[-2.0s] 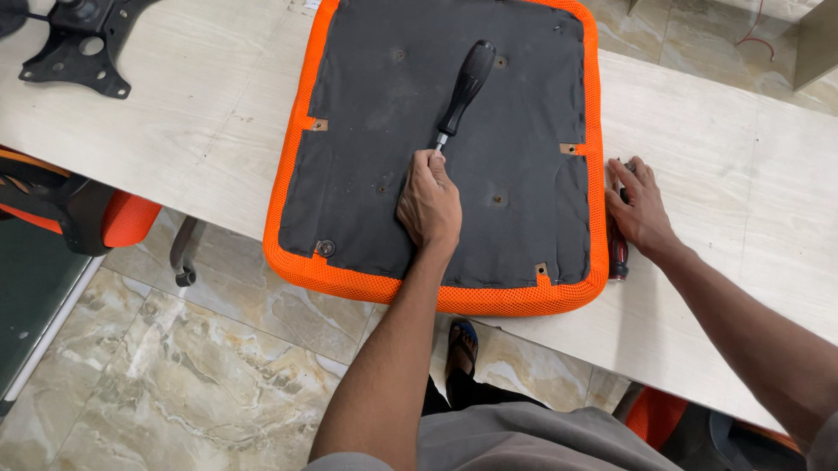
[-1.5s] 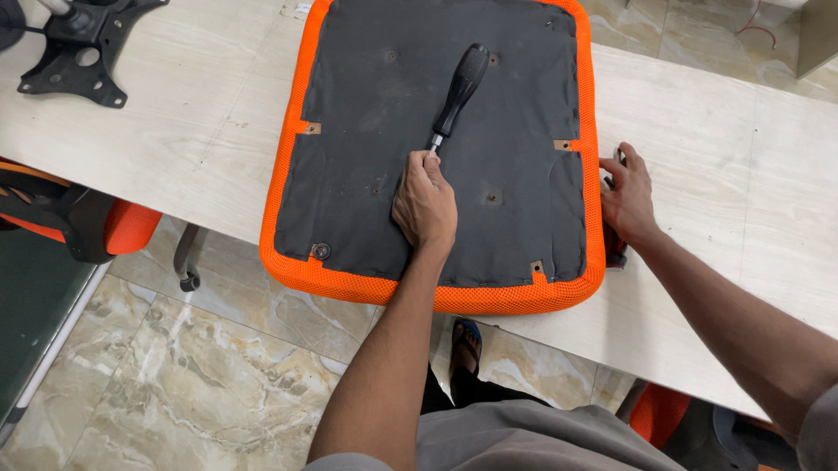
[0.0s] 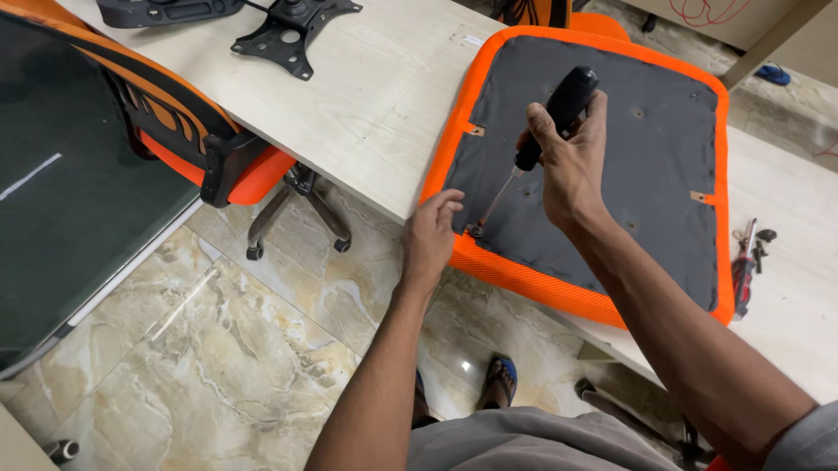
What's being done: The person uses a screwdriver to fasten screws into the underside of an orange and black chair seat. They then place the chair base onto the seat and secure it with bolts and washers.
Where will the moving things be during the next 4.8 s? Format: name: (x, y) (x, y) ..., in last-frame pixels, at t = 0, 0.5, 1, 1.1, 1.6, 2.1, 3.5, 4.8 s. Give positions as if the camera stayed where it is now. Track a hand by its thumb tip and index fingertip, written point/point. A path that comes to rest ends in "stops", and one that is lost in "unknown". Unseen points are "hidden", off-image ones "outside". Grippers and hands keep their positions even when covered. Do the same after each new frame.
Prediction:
black-handled screwdriver: (540, 141) (519, 154) (512, 163) (513, 164) (500, 152) (481, 162) (488, 153) (513, 141)
left hand: (449, 203)/(457, 191) (451, 212)/(464, 201) (475, 229)/(489, 209) (487, 226)/(496, 212) (493, 220)/(492, 214) (494, 220)/(489, 216) (490, 225)/(483, 222) (493, 217)/(482, 216)
right hand: (530, 104)/(560, 105) (508, 121)/(540, 114) (497, 143)/(523, 122) (499, 145)/(522, 125) (526, 98)/(498, 151) (471, 114)/(490, 111) (486, 142)/(477, 112) (523, 124)/(510, 82)

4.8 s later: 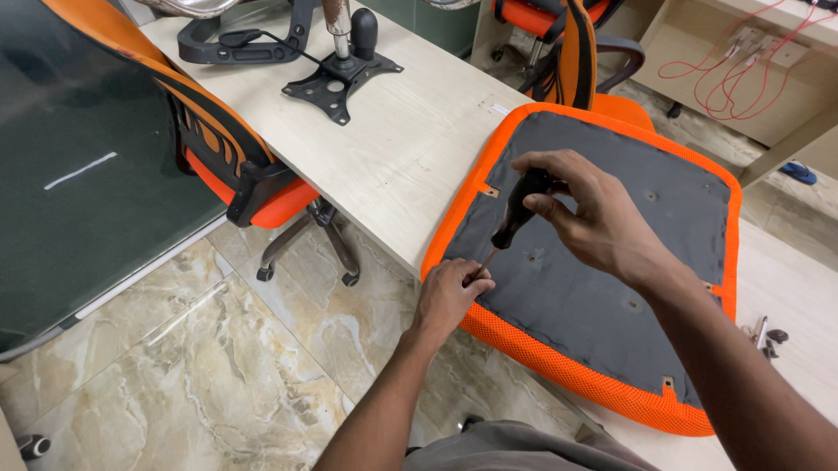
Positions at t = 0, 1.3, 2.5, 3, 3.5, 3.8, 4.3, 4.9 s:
black-handled screwdriver: (515, 218) (522, 224) (528, 231) (524, 230) (530, 233) (545, 235) (539, 235) (535, 237)
left hand: (492, 282)/(482, 279) (480, 283)/(485, 270) (461, 279)/(484, 265) (462, 280)/(483, 266) (463, 279)/(485, 266) (483, 288)/(490, 276) (476, 294)/(485, 264) (477, 293)/(486, 263)
right hand: (525, 205)/(517, 166) (525, 193)/(530, 168) (536, 200)/(543, 177) (531, 202)/(539, 178) (544, 203)/(550, 179) (570, 207)/(576, 185) (558, 209)/(566, 185) (552, 212)/(559, 185)

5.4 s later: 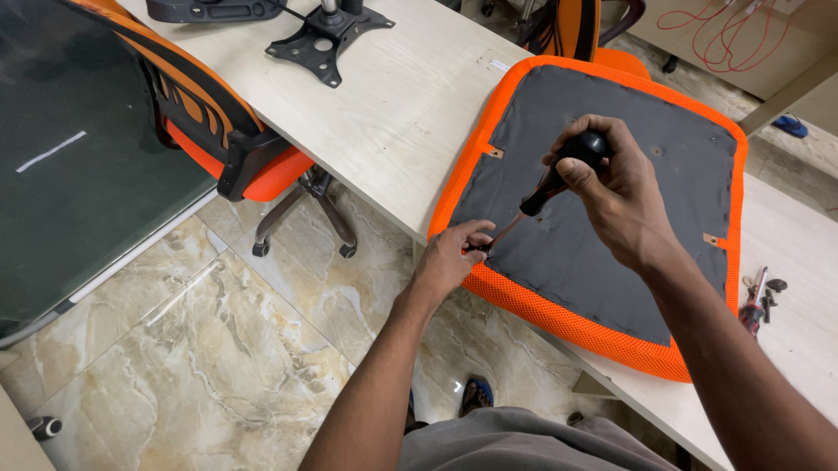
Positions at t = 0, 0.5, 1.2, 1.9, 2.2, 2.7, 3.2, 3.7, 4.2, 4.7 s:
black-handled screwdriver: (545, 191) (528, 192) (507, 184) (513, 184) (517, 182) (517, 179) (534, 181) (529, 183) (520, 187) (532, 182)
left hand: (484, 256)/(491, 225) (493, 249)/(497, 236) (501, 248)/(498, 244) (499, 253)/(493, 244) (500, 260)/(491, 252) (496, 254)/(494, 244) (498, 244)/(484, 246) (494, 244)/(492, 238) (499, 248)/(491, 247) (501, 251)/(488, 247)
right hand: (560, 163)/(567, 135) (535, 173)/(549, 138) (508, 168)/(503, 124) (520, 164)/(504, 127) (509, 158)/(517, 120) (527, 150)/(515, 118) (527, 159)/(534, 122) (534, 158)/(538, 121) (513, 172)/(513, 130) (528, 165)/(530, 112)

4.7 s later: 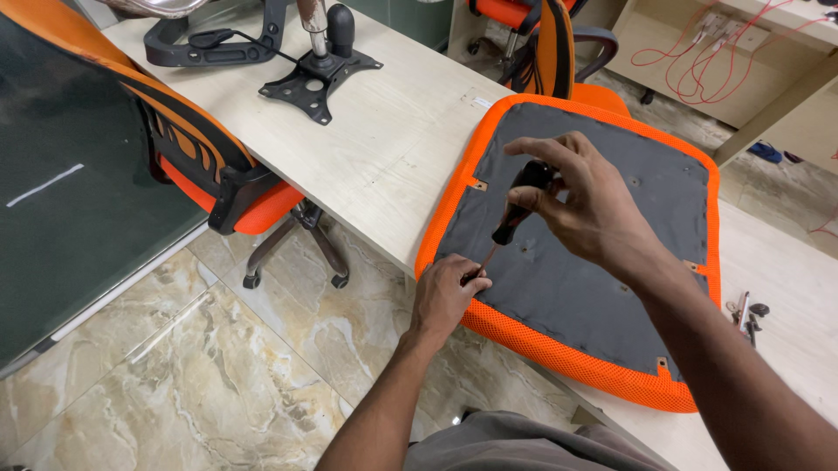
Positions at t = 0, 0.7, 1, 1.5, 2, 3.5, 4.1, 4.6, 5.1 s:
black-handled screwdriver: (513, 217) (501, 218) (503, 216) (501, 218) (500, 220) (491, 219) stops
right hand: (509, 202)/(509, 152) (496, 200)/(488, 170) (504, 191)/(493, 157) (502, 202)/(500, 124) (517, 198)/(495, 156) (504, 201)/(491, 158) (485, 198)/(483, 157) (487, 202)/(484, 163) (500, 192)/(486, 156)

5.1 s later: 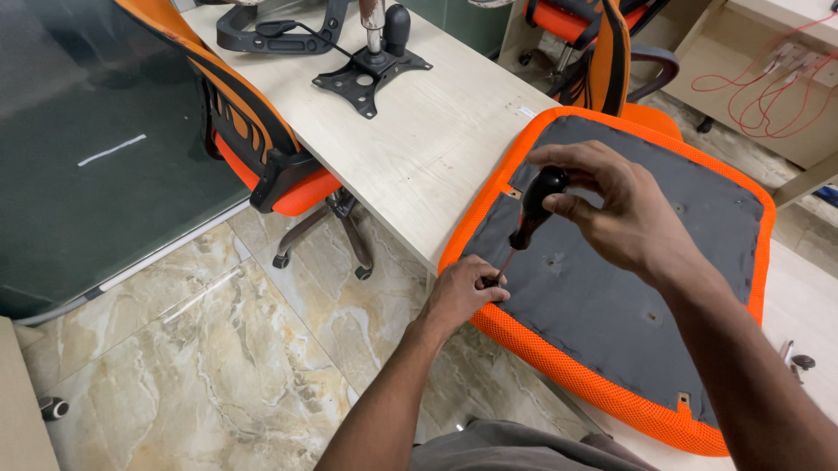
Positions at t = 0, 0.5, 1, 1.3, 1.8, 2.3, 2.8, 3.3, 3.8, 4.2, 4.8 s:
right hand: (541, 199)/(531, 162) (540, 225)/(537, 170) (538, 225)/(536, 178) (543, 221)/(534, 175) (537, 217)/(539, 174) (528, 215)/(537, 171) (532, 215)/(539, 159) (541, 217)/(545, 162) (536, 230)/(539, 170) (541, 211)/(539, 169) (542, 209)/(550, 184)

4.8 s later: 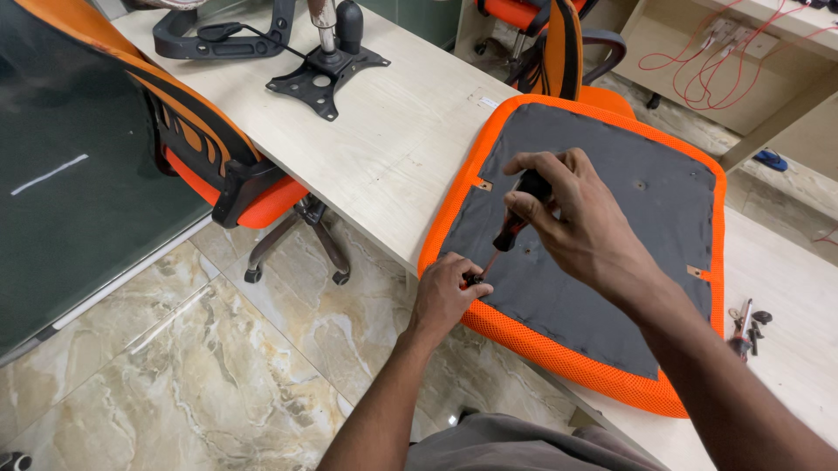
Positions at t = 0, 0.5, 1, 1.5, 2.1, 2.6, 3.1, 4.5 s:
left hand: (491, 290)/(476, 281) (489, 289)/(476, 281) (490, 289)/(475, 281) (489, 289)/(475, 284) (490, 289)/(475, 283) (491, 289)/(478, 280) (487, 262)/(496, 256) (489, 279)/(483, 271)
right hand: (512, 200)/(517, 175) (510, 211)/(500, 174) (505, 211)/(498, 171) (504, 213)/(499, 169) (507, 216)/(492, 173) (514, 225)/(497, 181) (508, 207)/(499, 158) (520, 166)/(512, 172)

